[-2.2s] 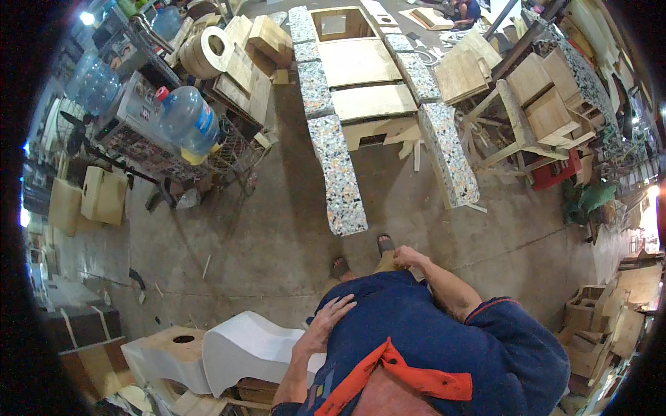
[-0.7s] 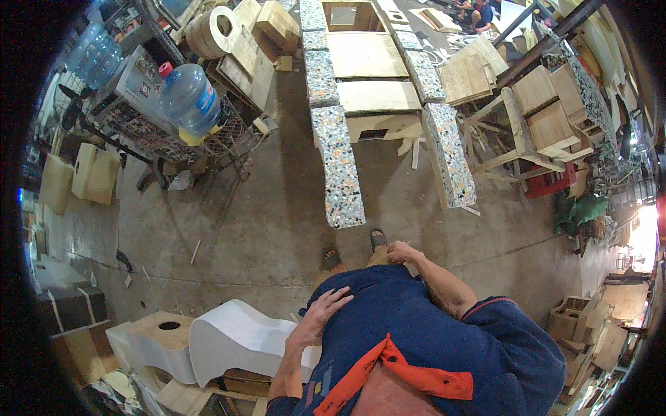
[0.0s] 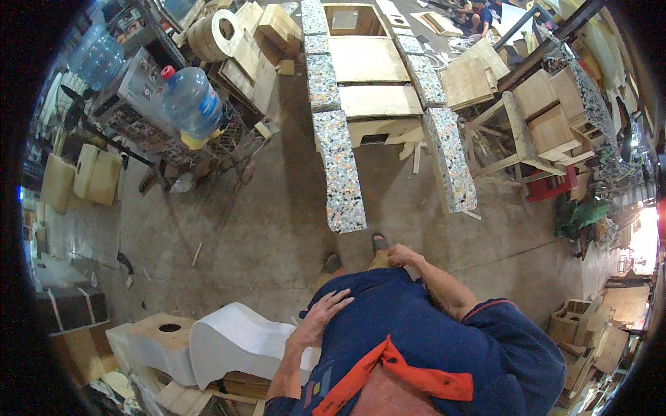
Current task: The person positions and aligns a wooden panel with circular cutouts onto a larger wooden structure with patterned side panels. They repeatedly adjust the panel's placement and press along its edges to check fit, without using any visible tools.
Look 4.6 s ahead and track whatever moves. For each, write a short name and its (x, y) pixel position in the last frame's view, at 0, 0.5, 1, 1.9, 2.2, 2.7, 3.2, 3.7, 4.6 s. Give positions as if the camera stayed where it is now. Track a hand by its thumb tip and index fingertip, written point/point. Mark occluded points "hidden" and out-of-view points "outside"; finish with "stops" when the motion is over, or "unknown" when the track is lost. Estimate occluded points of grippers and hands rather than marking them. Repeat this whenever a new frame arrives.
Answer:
left hand: (339, 337)/(353, 298) (353, 329)/(372, 288) (418, 276)/(438, 238) (381, 100)/(367, 97) (369, 75)/(359, 73) (367, 51)/(354, 48) (368, 57)/(354, 51) (368, 58)/(355, 51) unknown
right hand: (388, 262)/(391, 261) (399, 258)/(401, 258) (436, 239)/(431, 237) (439, 166)/(437, 169) (430, 107)/(431, 111) (409, 47)/(417, 41) stops

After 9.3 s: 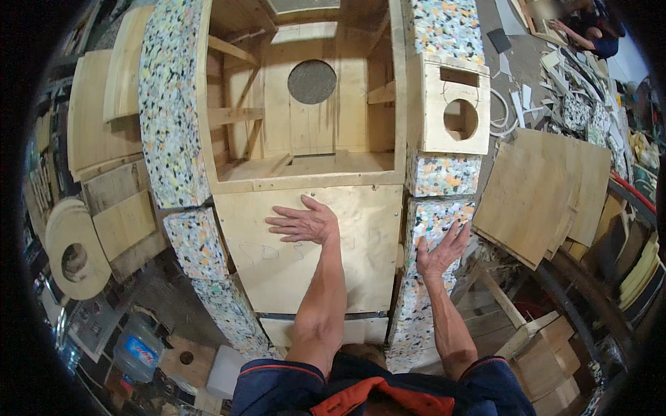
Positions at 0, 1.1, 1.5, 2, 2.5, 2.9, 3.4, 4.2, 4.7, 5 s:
small wooden panel with round and rectangular cutouts: (458, 109) (458, 109) (454, 109) (449, 104) (446, 101) (440, 100) (441, 107) (458, 110) stops
left hand: (302, 195)/(272, 209) (298, 194)/(269, 208) (284, 187)/(259, 201) (277, 187)/(252, 201) (272, 186)/(248, 201) (276, 184)/(254, 198) (284, 194)/(263, 210) (295, 197)/(272, 213) stops
right hand: (423, 237)/(459, 222) (495, 183)/(490, 176) (462, 117)/(453, 122) (458, 114)/(451, 124) (456, 113)/(447, 128) (457, 113)/(446, 124) (468, 121)/(459, 123) (401, 151)/(454, 123) (390, 155)/(441, 125) (401, 149)/(447, 123)

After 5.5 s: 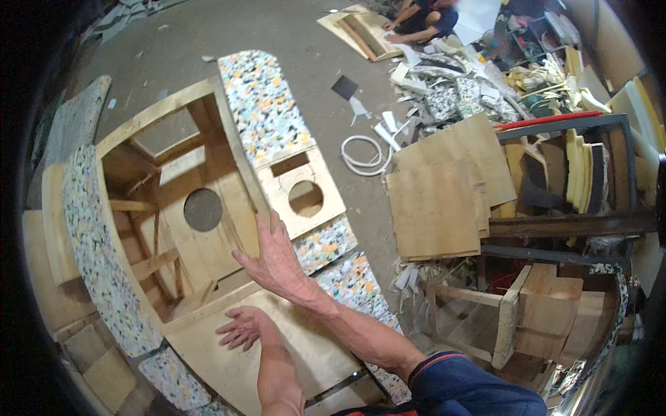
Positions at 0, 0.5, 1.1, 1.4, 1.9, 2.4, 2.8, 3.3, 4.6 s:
right hand: (244, 251)/(267, 211) (306, 207)/(305, 204) (302, 210)/(299, 206) (302, 208)/(302, 206) (246, 268)/(243, 261) (280, 238)/(278, 224) (283, 237)/(279, 229) (260, 232)/(266, 218) (301, 206)/(301, 205)

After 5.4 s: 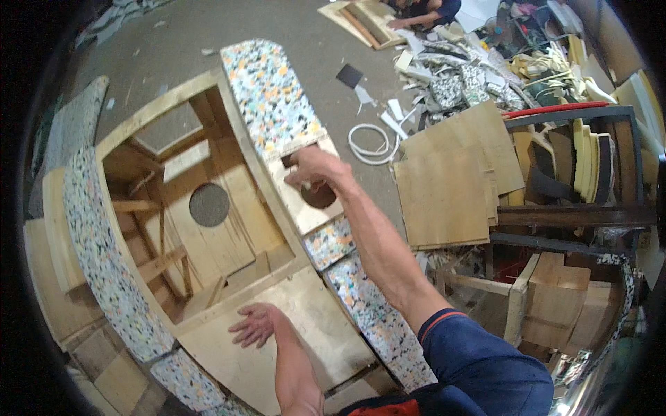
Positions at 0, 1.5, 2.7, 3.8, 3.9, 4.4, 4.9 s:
right hand: (294, 179)/(299, 173) (289, 202)/(324, 166) (319, 234)/(366, 208) (323, 266)/(362, 240) (324, 265)/(362, 239) (328, 264)/(365, 237) (329, 257)/(365, 232)

